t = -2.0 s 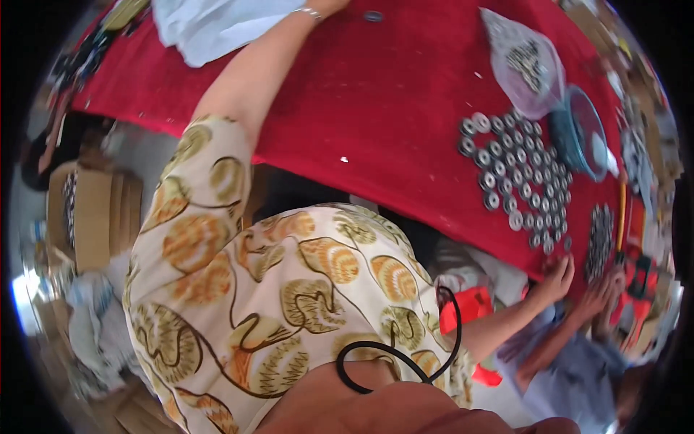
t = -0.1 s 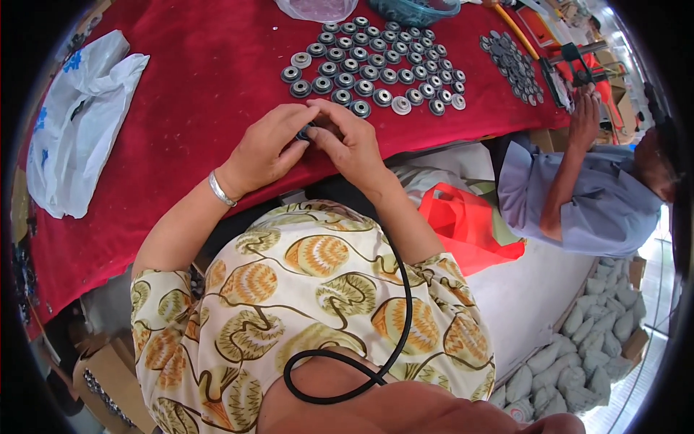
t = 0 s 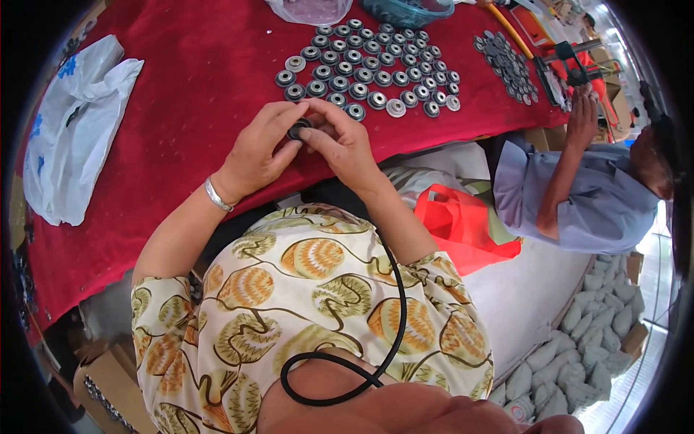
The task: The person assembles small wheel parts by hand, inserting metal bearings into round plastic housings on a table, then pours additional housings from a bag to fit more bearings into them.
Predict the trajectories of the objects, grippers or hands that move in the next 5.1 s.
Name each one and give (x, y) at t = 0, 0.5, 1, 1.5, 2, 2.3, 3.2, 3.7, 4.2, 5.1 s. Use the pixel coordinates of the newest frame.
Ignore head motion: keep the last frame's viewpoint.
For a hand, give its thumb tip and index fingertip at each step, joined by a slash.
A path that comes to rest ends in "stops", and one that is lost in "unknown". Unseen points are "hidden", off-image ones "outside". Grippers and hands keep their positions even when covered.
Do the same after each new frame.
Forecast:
white plastic bag: (74, 128) (74, 128) (74, 128) (74, 128) (74, 128) (74, 128) (74, 128) (74, 128) (90, 126) (99, 122)
round grey wheel housing: (299, 129) (299, 128) (299, 128) (295, 125) (295, 123) (326, 105) (263, 115) (205, 161) stops
pile of grey plastic housings: hidden hidden hidden hidden hidden hidden hidden hidden (65, 123) (82, 124)
left hand: (295, 139)/(309, 102) (291, 138)/(302, 101) (290, 139)/(303, 103) (289, 134)/(300, 99) (288, 134)/(300, 98) (291, 137)/(301, 102) (276, 101)/(284, 90) (252, 90)/(245, 88) (60, 135)/(58, 135) (58, 134)/(55, 140)
right hand: (302, 135)/(302, 104) (301, 134)/(298, 112) (303, 133)/(298, 113) (305, 131)/(296, 111) (304, 132)/(297, 111) (340, 112)/(337, 90) (285, 127)/(284, 105) (293, 121)/(288, 108) (297, 130)/(291, 121) (343, 132)/(336, 125)

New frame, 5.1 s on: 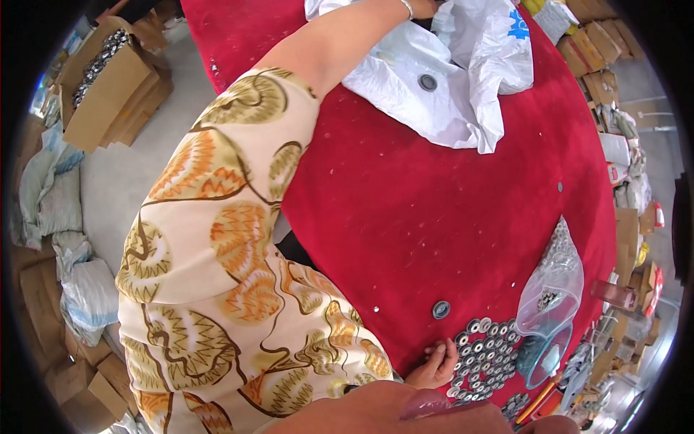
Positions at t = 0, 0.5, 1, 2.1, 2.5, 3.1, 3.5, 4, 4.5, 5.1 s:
white plastic bag: (445, 76) (449, 93) (440, 87) (462, 103) (461, 107) (475, 111) (496, 186) stops
pile of grey plastic housings: (447, 54) (445, 70) (451, 111) (447, 154) (450, 159) (444, 154) (452, 168) (442, 194) (428, 243) (428, 243)
round grey plastic cap: hidden hidden hidden (492, 275) (492, 275) (492, 275) (492, 275) (492, 275) (492, 275) (481, 285)
left hand: (440, 19)/(432, 12) (477, 64)/(477, 56) (462, 178)/(475, 163) (485, 102)/(488, 97) (477, 162)/(479, 140) (452, 61)/(449, 55) (461, 96)/(456, 84) (474, 167)/(486, 149) (535, 211)/(524, 225) (496, 231)/(489, 225)
right hand: (443, 347)/(447, 339) (447, 341)/(450, 335) (452, 334)/(456, 326) (445, 338)/(447, 332) (452, 325)/(456, 318) (452, 328)/(455, 320) (456, 332)/(459, 323) (455, 322)/(459, 315) (498, 274)/(510, 263) (492, 268)/(492, 257)

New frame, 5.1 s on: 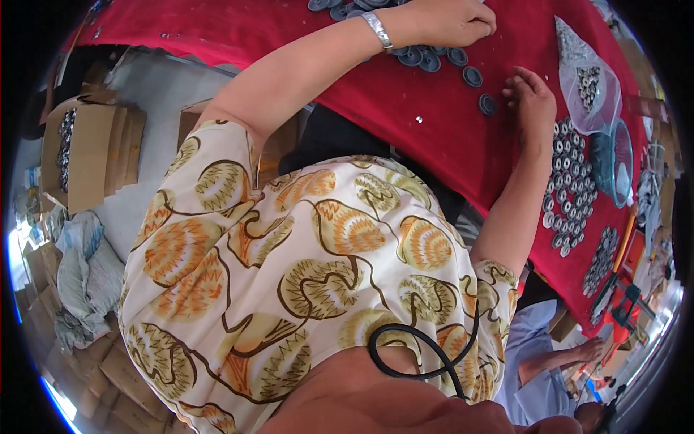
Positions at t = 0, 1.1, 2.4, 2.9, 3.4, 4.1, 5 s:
left hand: (492, 27)/(483, 27) (408, 80)/(411, 64) (395, 44)/(386, 35) (380, 72)/(391, 54) (417, 49)/(428, 50) (429, 14)/(427, 12) (463, 14)/(461, 22)
right hand: (516, 78)/(510, 69) (461, 66)/(462, 55) (406, 82)/(417, 71) (415, 111)/(418, 94) (449, 69)/(447, 69) (476, 65)/(480, 54) (460, 56)/(461, 39)

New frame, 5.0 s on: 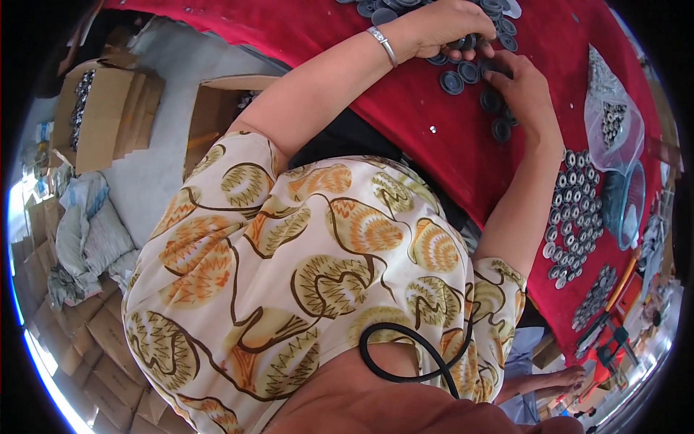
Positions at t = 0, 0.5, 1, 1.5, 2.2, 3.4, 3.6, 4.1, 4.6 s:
handful of grey plastic caps: hidden (516, 66) (550, 99) (623, 177) hidden hidden hidden hidden hidden
handful of grey plastic caps: hidden hidden hidden hidden hidden (542, 97) (534, 91) (513, 78) (520, 81)
left hand: (499, 31)/(496, 38) (521, 5)/(524, 13) (563, 108)/(566, 99) (607, 110)/(612, 98) (478, 37)/(490, 32) (479, 38)/(479, 35) (479, 35)/(475, 30) (479, 35)/(475, 26) (470, 7)/(472, 11)
right hand: (489, 72)/(493, 55) (519, 53)/(509, 42) (563, 91)/(560, 70) (636, 194)/(638, 175) (499, 45)/(499, 30) (530, 90)/(536, 76) (516, 72)/(521, 59) (521, 71)/(522, 65) (512, 76)/(518, 67)

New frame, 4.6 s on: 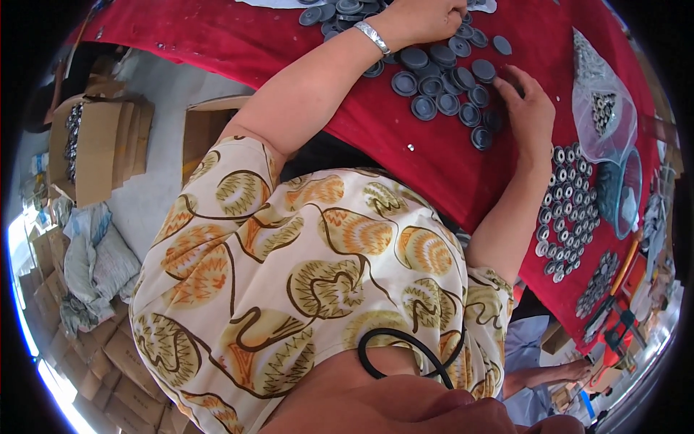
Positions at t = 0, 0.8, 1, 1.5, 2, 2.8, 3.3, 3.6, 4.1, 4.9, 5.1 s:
handful of grey plastic caps: (511, 81) (523, 85) (518, 81) hidden hidden (601, 187) hidden hidden hidden hidden hidden
left hand: (457, 10)/(458, 13) (468, 46)/(468, 32) (472, 35)/(464, 29) (474, 13)/(477, 12) (500, 33)/(505, 33) (581, 170)/(597, 158) (577, 128)/(584, 132) (501, 14)/(511, 17) (460, 8)/(462, 12) (458, 57)/(460, 47) (456, 35)/(456, 31)
right hand: (503, 78)/(509, 66) (527, 69)/(518, 65) (525, 69)/(519, 66) (534, 86)/(536, 81) (528, 66)/(534, 64) (616, 201)/(618, 187) (626, 193)/(637, 200) (562, 115)/(569, 107) (532, 92)/(533, 82) (520, 86)/(519, 72) (546, 87)/(526, 67)

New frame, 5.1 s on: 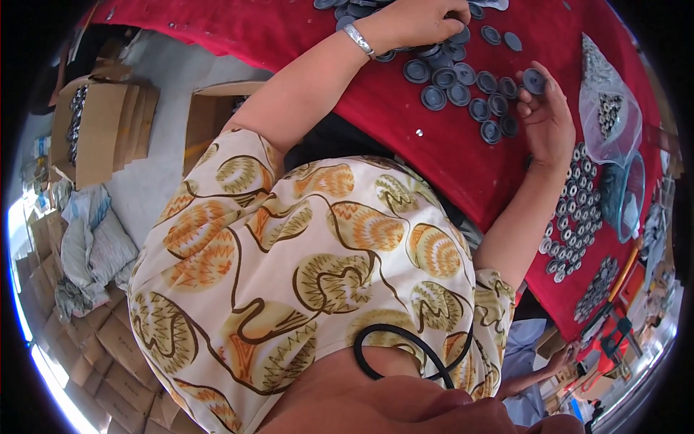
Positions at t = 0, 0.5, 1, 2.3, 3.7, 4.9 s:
handful of grey plastic caps: (534, 81) (528, 98) hidden (516, 84) hidden hidden
left hand: (461, 26)/(461, 23) (458, 8)/(461, 8) (448, 11)/(469, 2) (508, 50)/(523, 36) (490, 112)/(515, 124) (365, 315)/(388, 357)
right hand: (550, 82)/(531, 62) (531, 73)/(519, 63) (460, 52)/(472, 50) (526, 53)/(503, 27) (610, 126)/(616, 116) (511, 70)/(507, 57)

